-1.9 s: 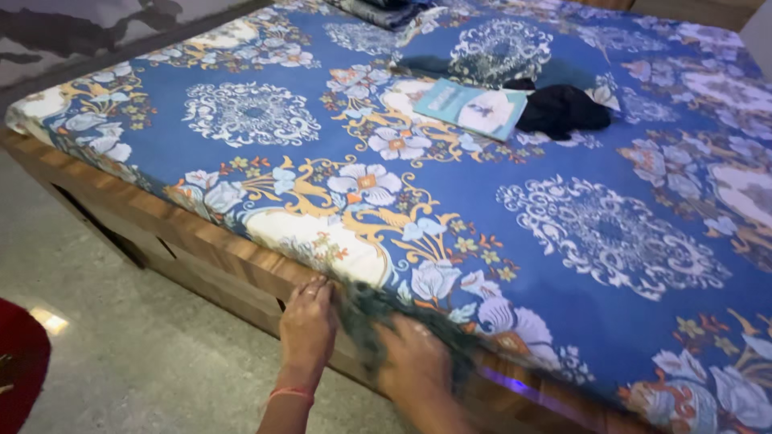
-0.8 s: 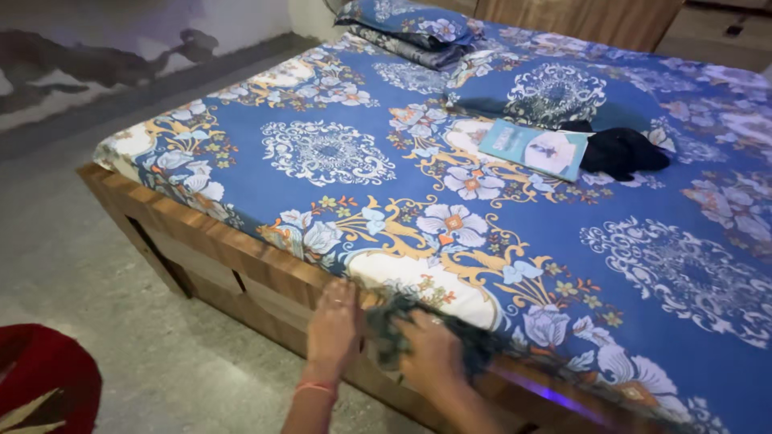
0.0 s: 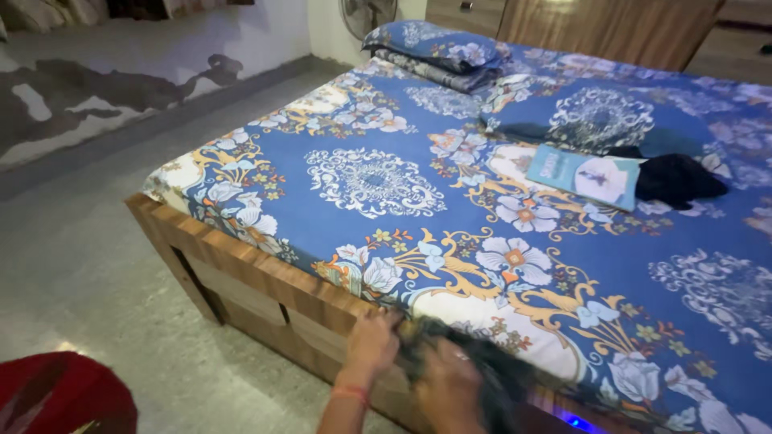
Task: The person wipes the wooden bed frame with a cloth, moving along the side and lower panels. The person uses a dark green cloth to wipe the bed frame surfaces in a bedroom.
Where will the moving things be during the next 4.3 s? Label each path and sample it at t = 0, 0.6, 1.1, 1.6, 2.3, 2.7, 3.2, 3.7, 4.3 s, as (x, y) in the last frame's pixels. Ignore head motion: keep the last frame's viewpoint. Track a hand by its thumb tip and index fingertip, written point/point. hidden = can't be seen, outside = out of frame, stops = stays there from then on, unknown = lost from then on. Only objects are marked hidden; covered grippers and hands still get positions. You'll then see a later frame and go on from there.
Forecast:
dark green cloth: (456, 356) (428, 335) (398, 322) (333, 289) (264, 267) (228, 252) (198, 228) (160, 204) (143, 211)
left hand: (389, 335)/(399, 312) (349, 309)/(355, 280) (309, 294)/(306, 265) (250, 276)/(259, 252) (217, 259)/(225, 255) (152, 238)/(163, 220) (148, 236)/(150, 212) (116, 234)/(112, 207) (110, 246)/(103, 216)
right hand: (428, 374)/(424, 343) (404, 359)/(405, 333) (385, 355)/(376, 314) (321, 318)/(313, 283) (223, 270)/(228, 260) (219, 263)/(210, 249) (173, 254)/(188, 221) (170, 219)/(154, 192) (158, 223)/(142, 192)

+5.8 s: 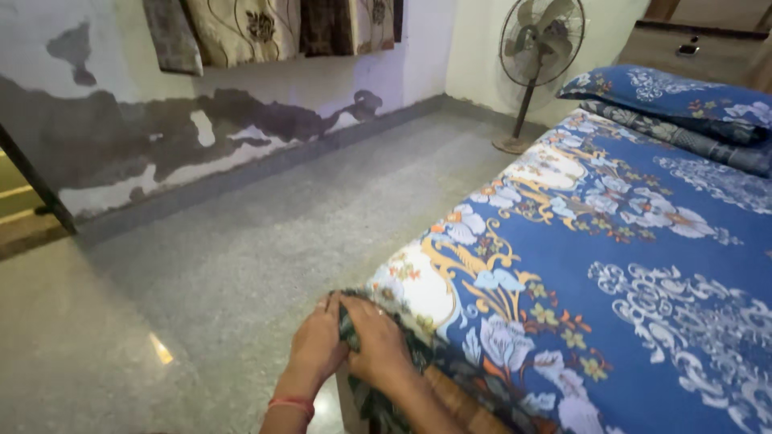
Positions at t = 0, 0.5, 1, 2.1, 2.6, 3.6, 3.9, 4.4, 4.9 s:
dark green cloth: (376, 338) (368, 360) outside (355, 403) outside outside outside (398, 398) (375, 385)
left hand: (341, 345)/(334, 292) (346, 385)/(335, 317) outside/(374, 404) outside/(340, 356) outside outside/(389, 426) outside/(381, 421) (325, 360)/(316, 329) (301, 344)/(299, 318)
right hand: (349, 349)/(344, 297) (353, 393)/(330, 347) outside/(379, 428) (354, 409)/(327, 376) outside outside outside outside/(368, 403) (365, 414)/(353, 393)

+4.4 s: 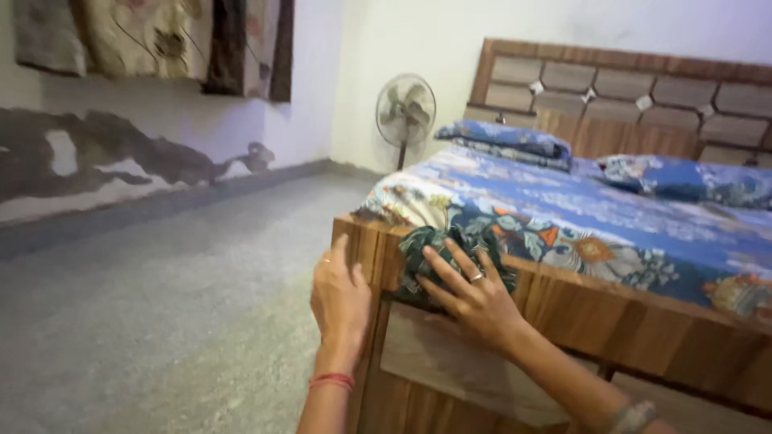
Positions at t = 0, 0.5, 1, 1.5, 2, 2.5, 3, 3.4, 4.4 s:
dark green cloth: (449, 259) (415, 272) (406, 272) (440, 283) (502, 285) (582, 294) (655, 313) (743, 349) outside
left hand: (357, 267)/(341, 239) (324, 262)/(317, 236) (333, 254)/(321, 224) (353, 250)/(341, 218) (438, 248)/(429, 211) (533, 259)/(529, 217) (639, 277)/(642, 233) (640, 279)/(646, 235) (735, 316)/(760, 283)
right hand: (441, 306)/(421, 277) (409, 306)/(391, 292) (398, 307)/(384, 294) (442, 318)/(424, 306) (499, 320)/(480, 306) (562, 338)/(545, 324) (626, 364)/(609, 346) (734, 385)/(717, 369) outside

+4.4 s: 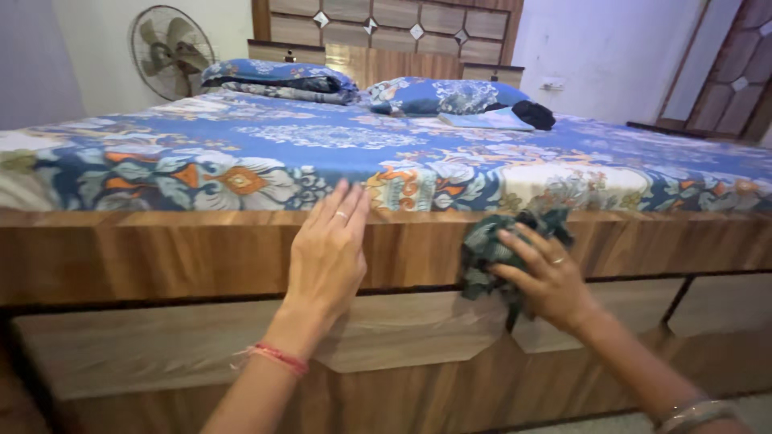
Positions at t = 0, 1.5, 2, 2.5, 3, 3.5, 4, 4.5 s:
dark green cloth: (509, 251) (575, 227) (598, 224) (690, 228) (733, 241) (738, 214) (735, 202) outside
left hand: (353, 228)/(364, 192) (442, 208)/(443, 217) (477, 211)/(483, 214) (552, 231)/(558, 210) (572, 225)/(564, 229) (670, 222)/(659, 217) (713, 209)/(700, 208) (739, 213)/(738, 201)
right hand: (511, 272)/(491, 262) (551, 229)/(577, 217) (576, 243)/(597, 219) (679, 254)/(689, 223) (711, 257)/(722, 237) (711, 233)/(737, 212) (705, 231)/(736, 208) (756, 240)/outside

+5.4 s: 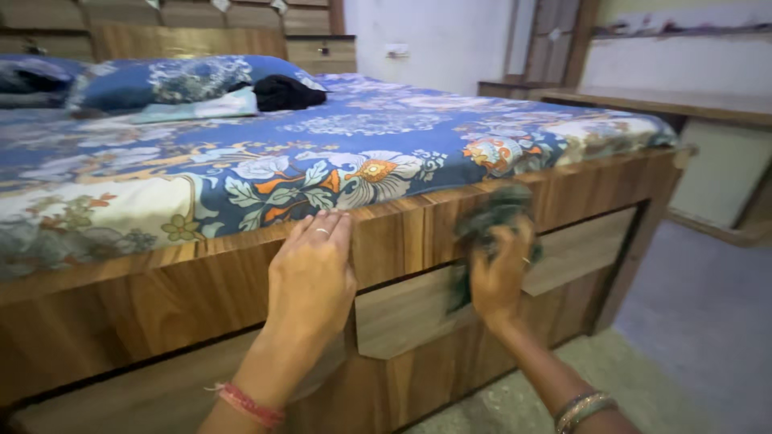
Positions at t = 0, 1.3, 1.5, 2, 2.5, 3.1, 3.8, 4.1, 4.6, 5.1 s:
dark green cloth: (495, 229) (506, 219) (543, 185) (552, 183) (575, 189) (565, 221) (676, 183) (612, 189) (620, 215) (670, 238)
left hand: (338, 248)/(347, 218) (466, 213)/(464, 215) (468, 204)/(471, 197) (472, 199)/(470, 190) (513, 212)/(513, 178) (546, 209)/(542, 179) (575, 195)/(570, 184) (606, 196)/(599, 187) (609, 169)/(610, 152) (658, 193)/(651, 198)
right hand: (470, 246)/(487, 226) (464, 264)/(463, 230) (524, 211)/(550, 188) (539, 210)/(556, 189) (565, 208)/(566, 193) (563, 248)/(556, 237) (662, 186)/(677, 174) (614, 215)/(616, 193) (613, 230)/(629, 216) (660, 244)/(660, 210)

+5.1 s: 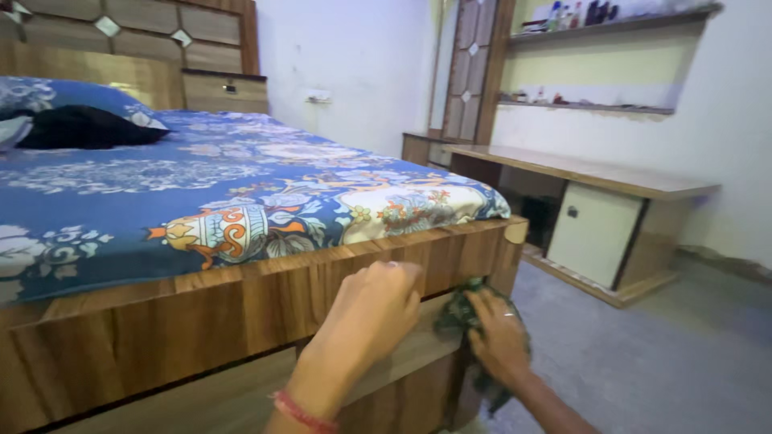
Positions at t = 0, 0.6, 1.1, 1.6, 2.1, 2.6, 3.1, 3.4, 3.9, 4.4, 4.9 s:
dark green cloth: (480, 325) (485, 304) (489, 303) (478, 330) (474, 357) (483, 373) (491, 365) (490, 313) (470, 355) (482, 371) (463, 382)
left hand: (408, 286)/(406, 291) (463, 343)/(464, 341) (459, 361)/(456, 356) (446, 389)/(439, 387) (433, 395)/(435, 396) (432, 410)/(434, 411) (426, 406)/(428, 411) (427, 408)/(430, 409) (422, 393)/(426, 390) (436, 419)/(439, 414) outside
right hand: (472, 331)/(471, 291) (489, 291)/(504, 270) (484, 282)/(497, 264) (477, 308)/(491, 293) (475, 339)/(490, 328) (493, 353)/(499, 347) (503, 323)/(509, 315) (461, 324)/(460, 299) (460, 307)/(457, 293) (463, 314)/(470, 300) (447, 353)/(449, 335)

